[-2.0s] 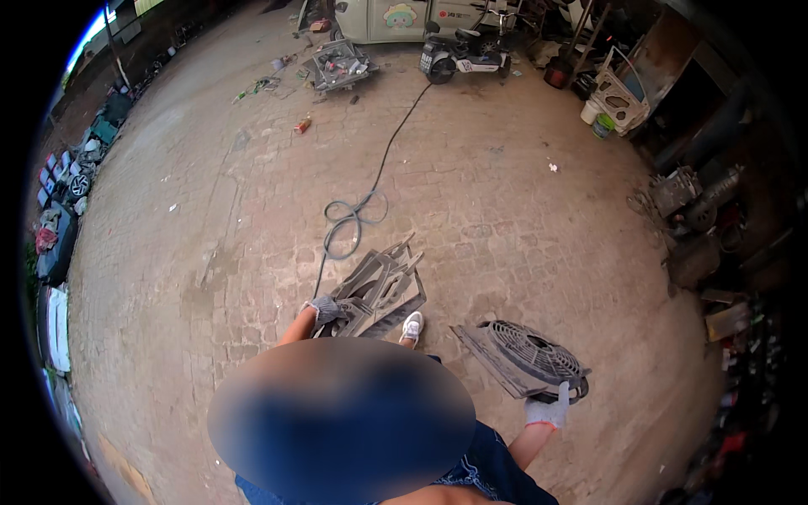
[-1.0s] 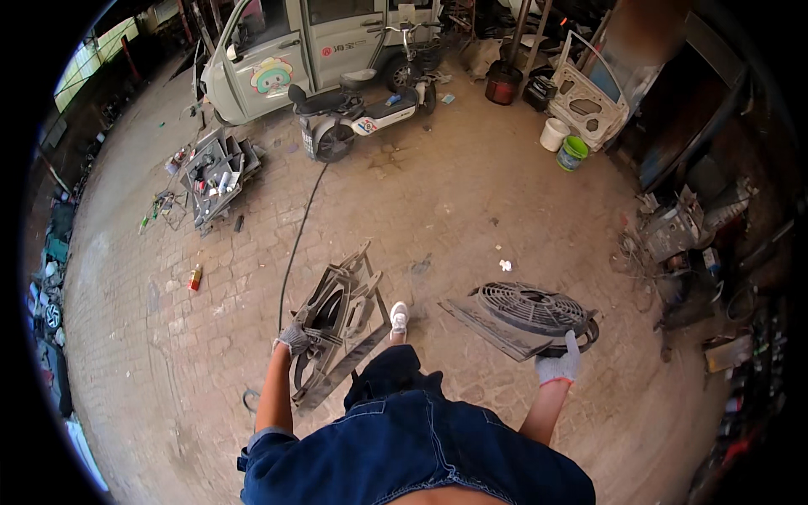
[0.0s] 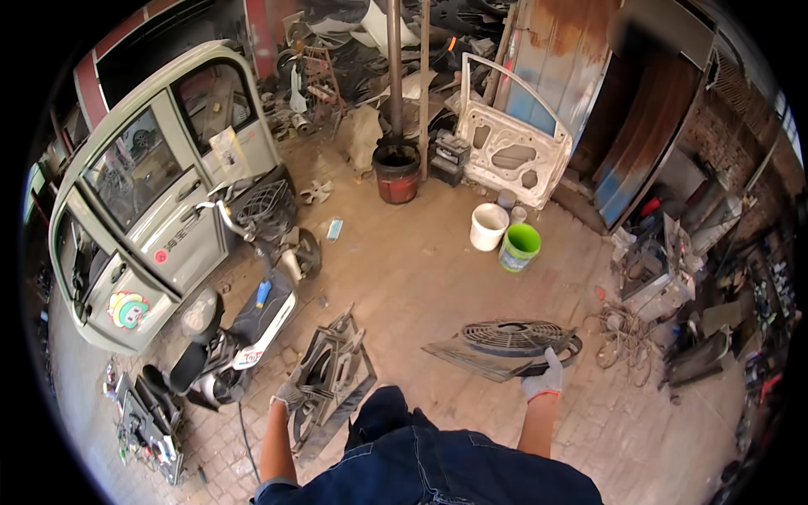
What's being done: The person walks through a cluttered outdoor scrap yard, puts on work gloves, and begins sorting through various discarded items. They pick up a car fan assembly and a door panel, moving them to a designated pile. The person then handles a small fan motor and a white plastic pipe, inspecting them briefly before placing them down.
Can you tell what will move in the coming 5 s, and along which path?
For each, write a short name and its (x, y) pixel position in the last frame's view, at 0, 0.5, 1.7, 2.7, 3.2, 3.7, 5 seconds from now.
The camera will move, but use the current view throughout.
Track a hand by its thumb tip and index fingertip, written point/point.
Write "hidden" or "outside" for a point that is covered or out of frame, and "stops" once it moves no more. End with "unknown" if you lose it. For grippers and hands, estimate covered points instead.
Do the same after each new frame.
fan shroud with round grille: (508, 347) (501, 206) (436, 68) hidden hidden hidden hidden
large open fan shroud frame: (328, 376) (349, 259) (365, 162) (404, 116) (402, 151) (355, 155) (415, 115)
left hand: (312, 391)/(311, 377) (328, 262)/(331, 257) (362, 167)/(357, 172) (388, 130)/(389, 132) (394, 153)/(388, 157) (357, 157)/(361, 160) (404, 132)/(402, 135)
right hand: (551, 351)/(547, 341) (538, 202)/(536, 200) (464, 65)/(461, 65) (423, 88)/(418, 105) (400, 128)/(400, 139) (401, 126)/(402, 129) (427, 94)/(425, 103)

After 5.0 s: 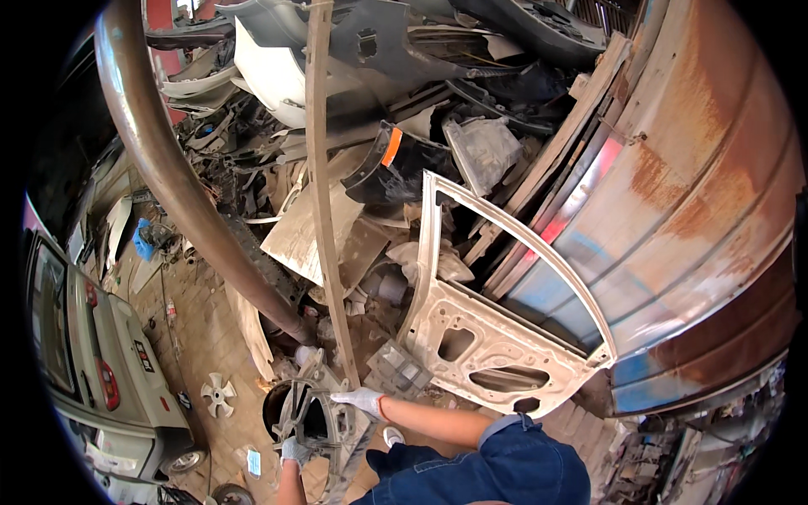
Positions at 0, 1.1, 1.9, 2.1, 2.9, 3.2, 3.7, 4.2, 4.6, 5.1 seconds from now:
large open fan shroud frame: (318, 419) outside outside outside hidden hidden hidden hidden hidden hidden
left hand: (307, 442)/(305, 442) outside outside outside (290, 376)/(290, 362) (306, 397)/(303, 392) (348, 345)/(346, 334) (432, 245)/(431, 225) (501, 179)/(503, 148) (485, 179)/(493, 176)
right hand: (331, 397)/(334, 402) outside outside outside unknown

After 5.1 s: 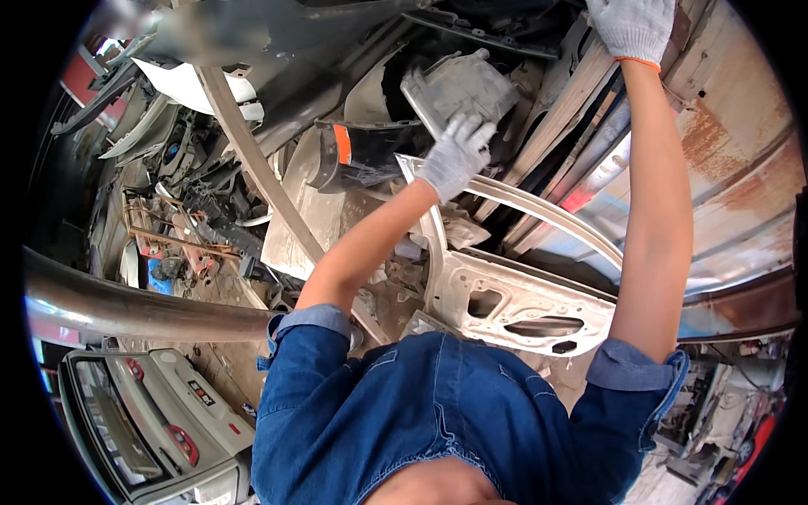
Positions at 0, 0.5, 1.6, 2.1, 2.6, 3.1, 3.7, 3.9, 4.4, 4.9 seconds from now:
dusty grey plastic housing: (463, 95) (460, 63) hidden hidden hidden hidden hidden hidden hidden hidden
left hand: (467, 155)/(477, 146) (443, 79)/(447, 66) (403, 289)/(403, 281) (394, 479)/(394, 478) outside outside outside outside unknown
right hand: outside outside outside (485, 336)/(483, 314) (462, 437)/(470, 426) (410, 476)/(413, 467) outside outside unknown

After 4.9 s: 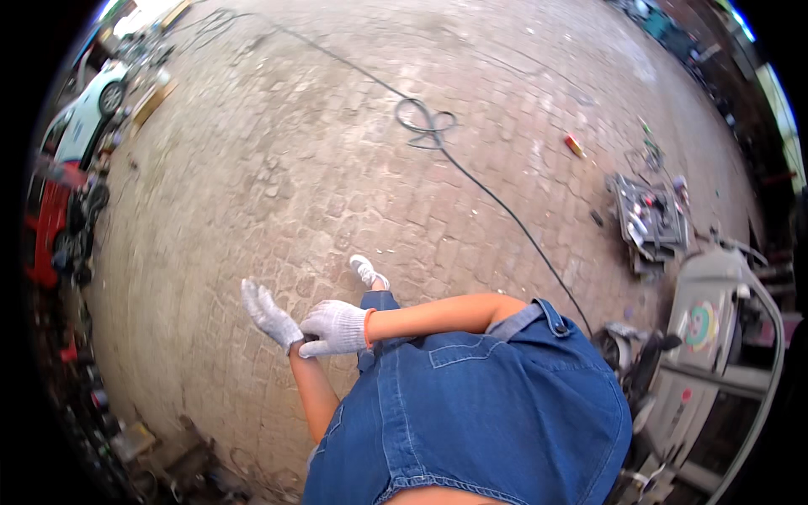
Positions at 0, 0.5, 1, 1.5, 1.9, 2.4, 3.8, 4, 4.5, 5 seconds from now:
left hand: (260, 291)/(245, 282) (230, 116)/(222, 115) (185, 68)/(185, 73) (165, 54)/(161, 55) (162, 25)/(169, 18) (146, 35)/(150, 30) (166, 33)/(167, 38) (164, 31)/(164, 35) (179, 13)/(179, 16) (183, 7)/(183, 11)
right hand: (307, 351)/(316, 337) (221, 144)/(234, 151) (180, 79)/(187, 84) (159, 53)/(161, 57) (177, 31)/(178, 34) (162, 26)/(161, 28) outside outside outside outside

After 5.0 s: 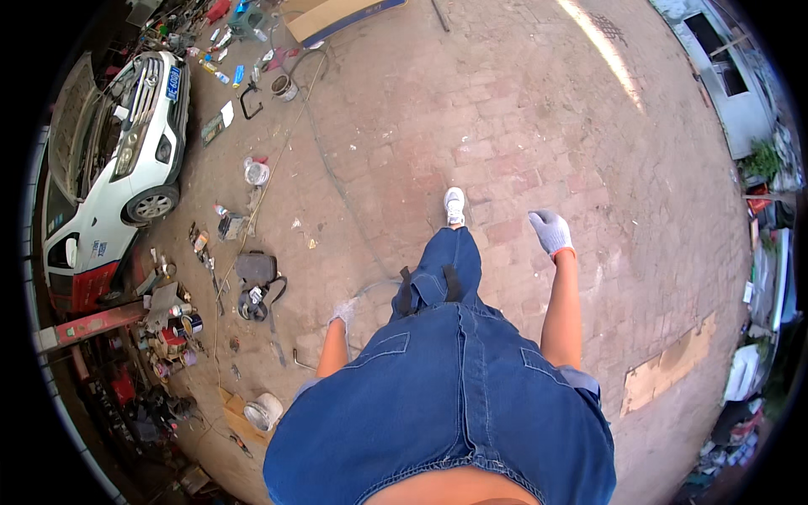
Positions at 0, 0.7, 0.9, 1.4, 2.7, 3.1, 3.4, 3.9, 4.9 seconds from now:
left hand: (357, 300)/(354, 302) (398, 61)/(395, 70) (393, 59)/(395, 68) outside outside outside outside outside outside
right hand: (534, 216)/(535, 215) (569, 39)/(565, 42) outside outside outside outside outside outside outside

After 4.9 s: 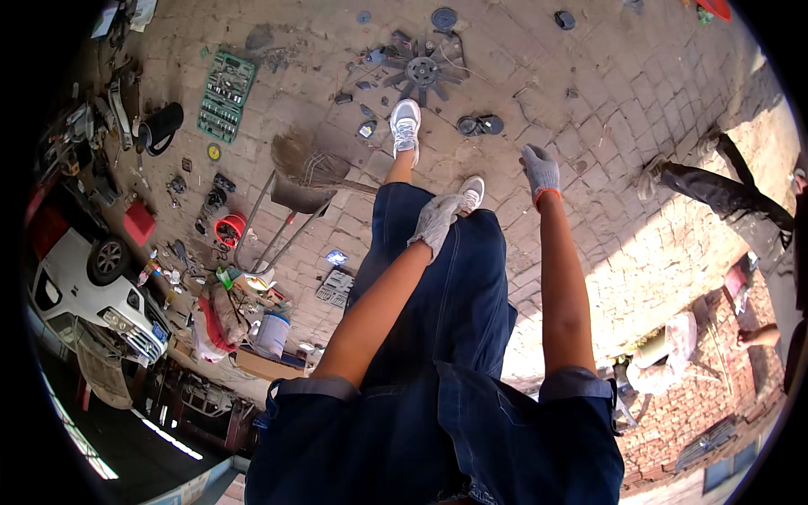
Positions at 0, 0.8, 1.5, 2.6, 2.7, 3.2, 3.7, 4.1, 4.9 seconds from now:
oblong black plastic part: (480, 125) (486, 120) (499, 118) (470, 88) (485, 75) (512, 86) (505, 87) (484, 99) (461, 96)
black plastic cup-shaped cap: (564, 20) (564, 20) (564, 20) (564, 20) (564, 20) (571, 16) (553, 18) (491, 74) (490, 84)
round ribbed black disc: (443, 19) (443, 19) (443, 19) (443, 19) (443, 19) (443, 19) (443, 19) (443, 19) (458, 8)
left hand: (453, 198)/(460, 198) (465, 137)/(471, 140) (464, 138)/(469, 139) (449, 85)/(475, 81) (456, 80)/(479, 76) (485, 81)/(505, 81) (485, 82)/(498, 81) (457, 97)/(476, 87) (451, 93)/(457, 78)
right hand: (521, 149)/(524, 150) (478, 116)/(488, 122) (495, 113)/(512, 121) (471, 57)/(467, 47) (482, 41)/(473, 34) (565, 13)/(577, 10) (548, 20)/(552, 16) (499, 60)/(476, 44) (456, 14)/outside

